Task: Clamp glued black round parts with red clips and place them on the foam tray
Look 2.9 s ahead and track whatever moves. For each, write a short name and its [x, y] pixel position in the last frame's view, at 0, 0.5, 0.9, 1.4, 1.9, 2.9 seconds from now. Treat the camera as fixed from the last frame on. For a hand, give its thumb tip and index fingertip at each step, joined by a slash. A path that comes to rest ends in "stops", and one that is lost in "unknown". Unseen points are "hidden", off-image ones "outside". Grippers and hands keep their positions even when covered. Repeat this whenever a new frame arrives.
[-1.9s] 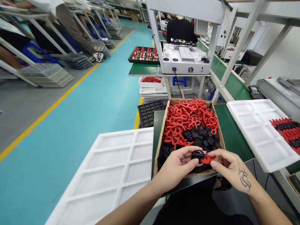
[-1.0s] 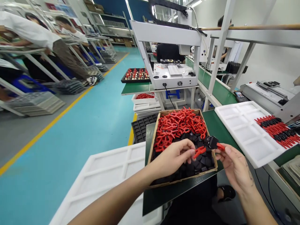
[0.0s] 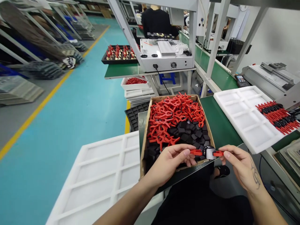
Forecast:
red spring clip: [218, 154] [215, 154] [214, 154] [215, 155] [214, 155] [217, 161]
left hand: [192, 150]/[197, 150] [192, 151]/[196, 151] [193, 152]/[196, 151] [194, 153]/[197, 151] [194, 153]/[197, 151] [194, 157]/[196, 148]
right hand: [224, 152]/[219, 150] [220, 153]/[215, 151] [219, 154]/[214, 152] [219, 154]/[216, 152] [219, 155]/[216, 152] [220, 164]/[216, 157]

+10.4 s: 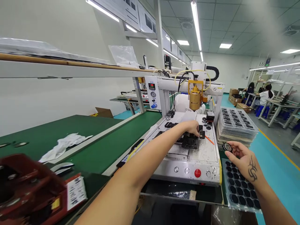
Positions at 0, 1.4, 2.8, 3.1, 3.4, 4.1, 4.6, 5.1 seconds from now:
black round part: [227, 147] [197, 133] hidden hidden hidden hidden hidden hidden
black round part: [201, 134] [152, 162] [171, 217] [168, 222] [176, 210] [173, 218] [173, 201] [174, 200]
left hand: [201, 132]/[200, 130] [151, 169]/[156, 157] [173, 224]/[176, 211] outside/[174, 215] [177, 222]/[181, 206] outside/[178, 215] [172, 209]/[177, 197] [174, 205]/[178, 195]
right hand: [225, 152]/[226, 145] [197, 134]/[198, 134] [210, 191]/[210, 189] [189, 208]/[182, 203] [186, 198]/[180, 194] [186, 221]/[178, 220] [188, 209]/[182, 204] [193, 201]/[190, 201]

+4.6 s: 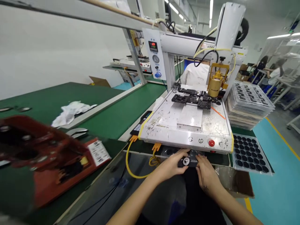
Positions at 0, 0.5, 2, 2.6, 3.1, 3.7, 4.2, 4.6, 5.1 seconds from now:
black round part: [186, 161] [187, 161] [163, 189] [164, 190] [165, 191] [168, 188] [162, 185] [157, 191] [153, 194]
black round cover disc: hidden hidden [181, 182] [164, 190] [165, 190] [168, 187] [162, 184] [157, 191] [153, 193]
left hand: [185, 167]/[189, 159] [187, 164]/[190, 157] [157, 191]/[166, 177] [158, 193]/[166, 177] [159, 193]/[167, 177] [167, 195]/[171, 178] [162, 194]/[154, 176] [156, 198]/[158, 192] [150, 200]/[154, 199]
right hand: [199, 167]/[194, 164] [205, 162]/[202, 162] [182, 177]/[187, 181] [170, 184]/[175, 188] [170, 185]/[175, 190] [170, 186]/[176, 189] [165, 185]/[168, 184] [159, 190]/[162, 187] [154, 194]/[157, 193]

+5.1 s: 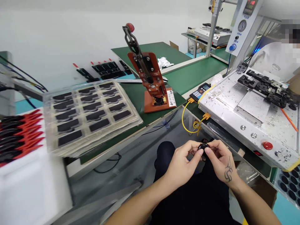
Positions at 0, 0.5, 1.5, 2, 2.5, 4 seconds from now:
black round part: [204, 148] [159, 148] hidden hidden hidden hidden
black round cover disc: [204, 146] [158, 147] hidden hidden hidden hidden
left hand: [203, 150]/[203, 151] [155, 156]/[162, 148] unknown
right hand: [205, 148]/[205, 149] [166, 150]/[167, 143] unknown

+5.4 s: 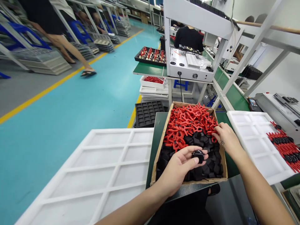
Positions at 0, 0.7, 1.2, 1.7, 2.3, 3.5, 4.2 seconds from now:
black round part: [198, 156] [198, 156] [199, 156] [200, 158] [202, 160] [215, 168] [225, 162]
black round cover disc: [198, 155] [198, 155] [199, 156] [200, 157] [202, 159] [215, 167] [225, 161]
small black pad: [198, 158] [198, 157] [199, 158] [201, 160] [202, 161] [215, 170] [226, 164]
red spring clip: [215, 136] [216, 137] [219, 156] [212, 162] [210, 165] [225, 173] [233, 167]
red spring clip: hidden hidden hidden hidden hidden [192, 154] [195, 142]
left hand: [202, 158]/[202, 151] [203, 158]/[201, 150] [202, 158]/[202, 151] [203, 162]/[205, 154] [207, 164]/[209, 156] [189, 160]/[193, 159] [197, 144]/[194, 147]
right hand: [214, 132]/[214, 134] [216, 133]/[217, 139] [222, 160]/[224, 158] [215, 166]/[211, 162] [213, 167]/[209, 164] [227, 176]/[223, 171] [238, 172]/[233, 165]

